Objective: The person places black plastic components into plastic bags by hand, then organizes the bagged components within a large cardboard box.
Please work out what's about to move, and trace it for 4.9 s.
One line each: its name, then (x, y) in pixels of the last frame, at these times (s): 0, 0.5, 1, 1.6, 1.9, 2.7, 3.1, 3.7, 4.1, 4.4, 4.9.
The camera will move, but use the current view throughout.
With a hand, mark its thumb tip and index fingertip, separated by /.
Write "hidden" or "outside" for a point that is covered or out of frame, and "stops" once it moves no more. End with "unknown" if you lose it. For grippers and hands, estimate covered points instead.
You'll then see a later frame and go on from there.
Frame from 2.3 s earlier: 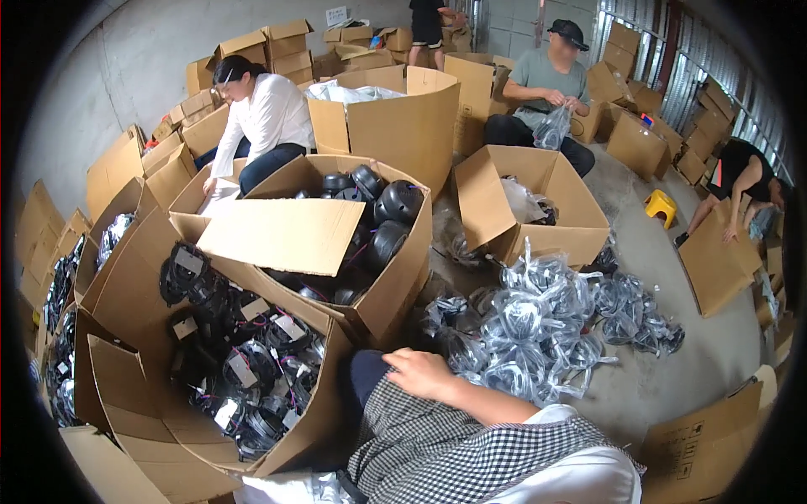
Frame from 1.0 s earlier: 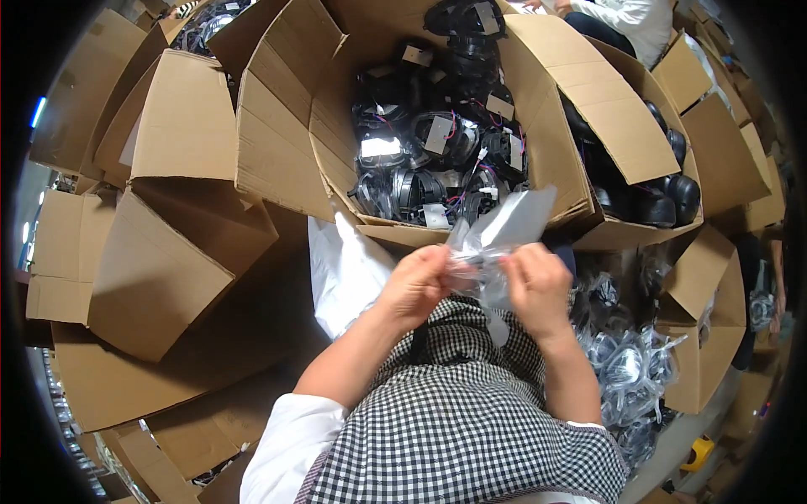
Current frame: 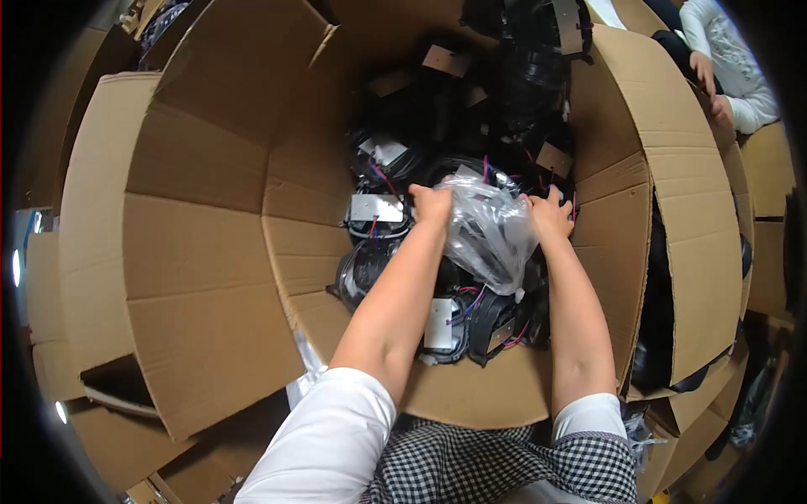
clear plastic bag: (485, 233) (452, 256) (459, 290) (459, 206) (400, 312) (399, 175) (290, 246) (670, 346) hidden hidden hidden
black plastic lamp component: hidden (509, 244) (481, 255) (430, 275) (426, 256) (401, 143) (291, 240) (670, 346) hidden hidden hidden
clear plastic bag: hidden hidden hidden hidden hidden hidden hidden (416, 206) (418, 207) (339, 262) (232, 417)
left hand: (447, 187)/(417, 187) (434, 211)/(398, 189) (473, 266)/(457, 266) (425, 194)/(409, 164) (376, 251)/(368, 239) (320, 128)/(380, 117) (138, 272)/(159, 304) (371, 199)/(384, 207) (365, 214)/(368, 219) (279, 278)/(281, 280) (185, 446)/(180, 446)
right hand: (523, 206)/(532, 194) (505, 246)/(508, 210) (531, 354)/(502, 259) (481, 270)/(468, 206) (511, 192)/(494, 188) (496, 317)/(451, 167) (444, 149)/(377, 112) (659, 348)/(669, 344) (647, 333)/(662, 320) (586, 288)/(597, 267) (359, 397)/(356, 385)

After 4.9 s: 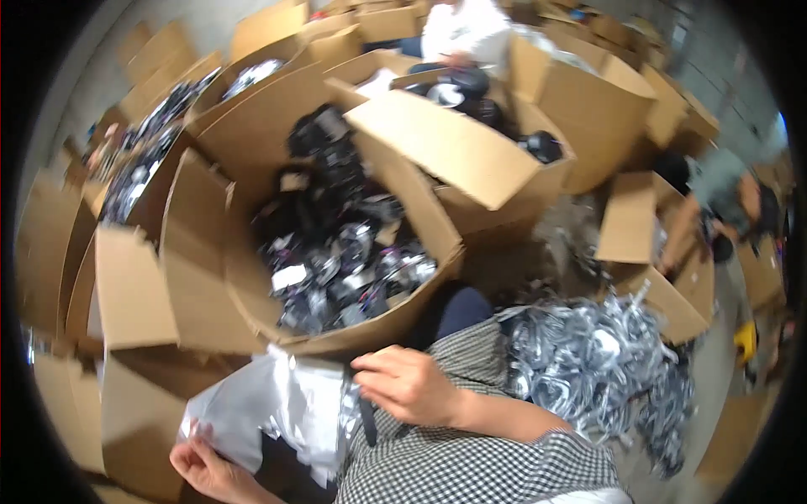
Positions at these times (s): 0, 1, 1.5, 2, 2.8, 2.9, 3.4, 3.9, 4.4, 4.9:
clear plastic bag: (240, 409) (441, 307) (427, 287) (285, 383) (359, 291) (375, 283) (357, 222) (461, 197) (437, 191) (436, 159)
black plastic lamp component: hidden hidden hidden (340, 311) (462, 247) (464, 246) (519, 258) (428, 297) (485, 184) (440, 172)
left hand: (191, 437)/(186, 437) (393, 260)/(407, 240) (391, 224)/(389, 217) (242, 372)/(217, 354) (365, 198)/(345, 189) (389, 190)/(370, 181) (381, 175)/(371, 173) (419, 171)/(420, 169) (353, 250)/(355, 249) (386, 147)/(426, 166)
right hand: (367, 392)/(365, 380) (510, 313)/(500, 300) (508, 225)/(512, 201) (325, 309)/(302, 279) (510, 233)/(482, 203) (511, 234)/(501, 197) (570, 282)/(557, 215) (493, 296)/(453, 230) (513, 181)/(525, 153) (537, 132)/(479, 45)

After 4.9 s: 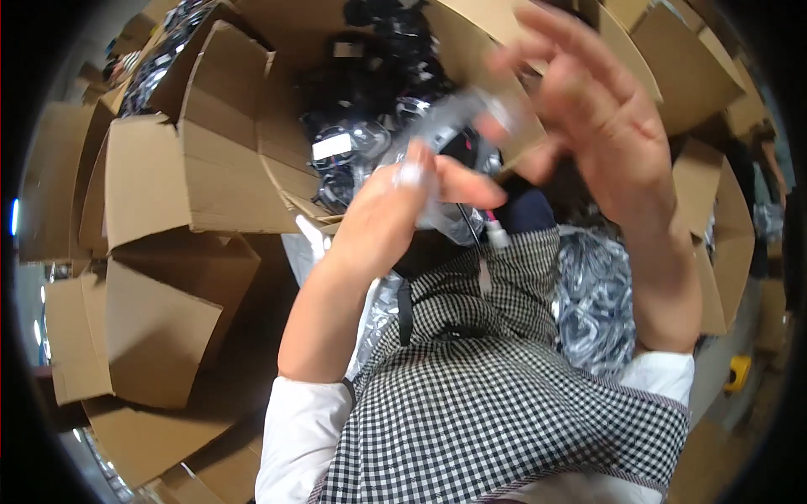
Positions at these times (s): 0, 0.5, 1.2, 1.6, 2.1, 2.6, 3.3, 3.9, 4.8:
clear plastic bag: (444, 157) (377, 192) (675, 371) hidden hidden hidden hidden hidden hidden
black plastic lamp component: (448, 170) (371, 198) (675, 373) hidden hidden hidden hidden hidden hidden
clear plastic bag: hidden hidden (442, 222) (256, 430) (286, 490) (347, 318) (419, 292) (444, 277) (432, 247)
left hand: (393, 146)/(433, 165) (281, 225)/(308, 206) (399, 202)/(412, 215) (239, 450)/(243, 449) outside/(273, 502) (341, 342)/(336, 349) (351, 203)/(358, 185) (420, 260)/(393, 238) (404, 213)/(389, 197)
right hand: (544, 132)/(486, 46) (580, 97)/(417, 46) (663, 386)/(679, 377) (439, 301)/(440, 283) outside/(262, 497) (366, 334)/(375, 335) (521, 269)/(501, 257) (479, 255)/(484, 246) (564, 348)/(530, 280)

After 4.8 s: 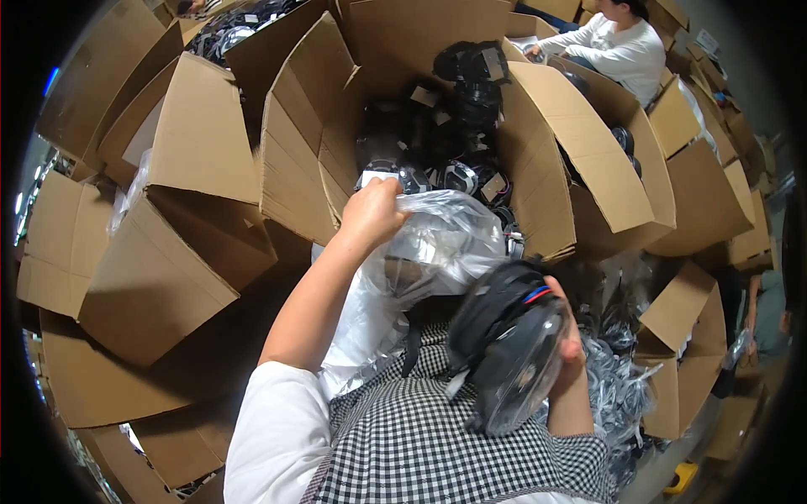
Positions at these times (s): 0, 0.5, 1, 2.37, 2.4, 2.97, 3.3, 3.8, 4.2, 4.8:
clear plastic bag: (435, 246) (463, 232) (489, 240) hidden hidden hidden hidden hidden hidden hidden
black plastic lamp component: (507, 346) (486, 229) (485, 240) hidden hidden hidden hidden hidden hidden hidden
clear plastic bag: hidden hidden hidden (442, 208) (440, 208) (408, 277) (454, 300) (451, 299) (447, 290) (404, 395)
black plastic lamp component: hidden hidden hidden hidden hidden hidden hidden hidden (497, 278) (483, 358)
left hand: (407, 211)/(392, 194) (378, 278)/(372, 279) (526, 281)/(545, 284) (388, 211)/(389, 221) (381, 208)/(380, 216) (316, 254)/(348, 275) (424, 293)/(416, 270) (409, 310)/(397, 295) (421, 266)/(397, 237) (450, 340)/(454, 311)
right hand: (567, 350)/(533, 281) (506, 248)/(508, 235) (617, 324)/(625, 220) (645, 390)/(663, 374) (646, 382)/(666, 364) (497, 270)/(506, 277) (487, 302)/(476, 258) (490, 305)/(480, 274) (520, 274)/(531, 248) (511, 379)/(505, 298)

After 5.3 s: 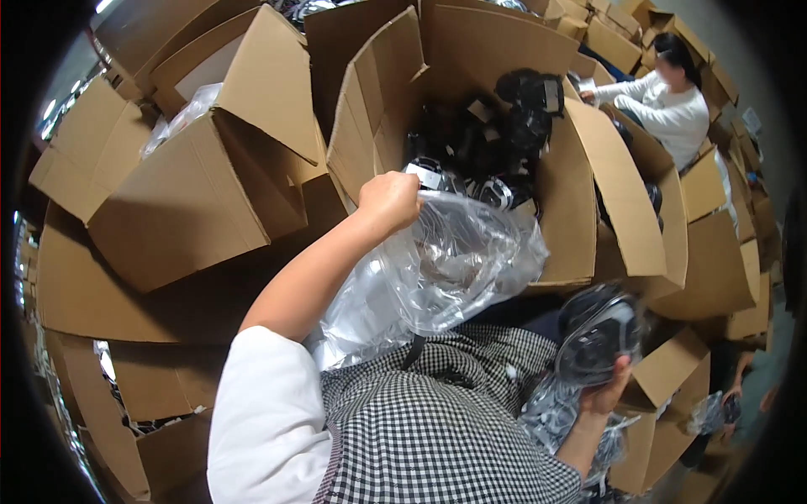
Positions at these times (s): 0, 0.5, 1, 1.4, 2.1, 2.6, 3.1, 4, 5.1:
clear plastic bag: (467, 258) (452, 256) (441, 230) (505, 194) (587, 310) (645, 421) hidden hidden hidden
black plastic lamp component: (598, 334) (454, 262) (453, 225) (493, 194) (583, 316) (642, 424) hidden hidden hidden
clear plastic bag: hidden hidden hidden hidden hidden (448, 214) (366, 227) (449, 279) (433, 316)
black plastic lamp component: hidden hidden hidden hidden hidden hidden hidden (529, 255) (521, 308)
left hand: (421, 207)/(410, 199) (390, 261)/(394, 240) (343, 259)/(349, 246) (539, 205)/(582, 186) (555, 259)/(534, 260) (413, 214)/(419, 225) (343, 255)/(340, 260) (397, 238)/(390, 232) (413, 275)/(425, 267)
right hand: (621, 361)/(620, 330) (493, 252)/(511, 241) (523, 236)/(544, 195) (645, 332)/(622, 200) (695, 369)/(703, 344) (652, 434)/(661, 433) (602, 299)/(608, 280) (527, 262)/(543, 247) (567, 306)/(553, 273)

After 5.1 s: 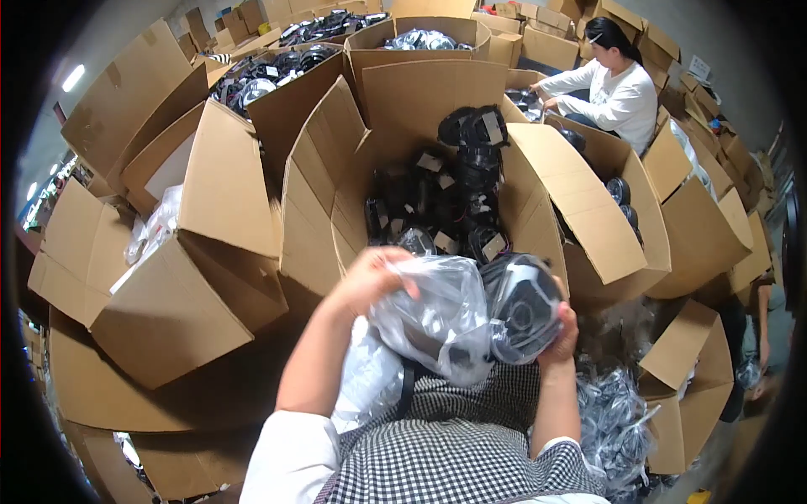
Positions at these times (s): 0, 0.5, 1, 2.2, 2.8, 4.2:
clear plastic bag: (431, 315) (446, 244) (447, 267) (564, 358) hidden hidden
black plastic lamp component: (520, 306) (443, 361) (454, 263) (559, 357) hidden hidden
clear plastic bag: hidden hidden hidden (417, 243) (437, 221) (417, 281)
black plastic lamp component: (483, 127) (483, 127) (483, 127) (483, 127) (483, 127) (490, 179)
left hand: (410, 274)/(422, 266) (435, 220)/(418, 229) (371, 291)/(369, 290) (402, 195)/(400, 219) (380, 221)/(379, 223) (401, 224)/(399, 214)
right hand: (566, 303)/(552, 270) (510, 337)/(482, 267) (491, 291)/(509, 254) (674, 432)/(694, 400) (649, 394)/(668, 380) (482, 222)/(516, 191)

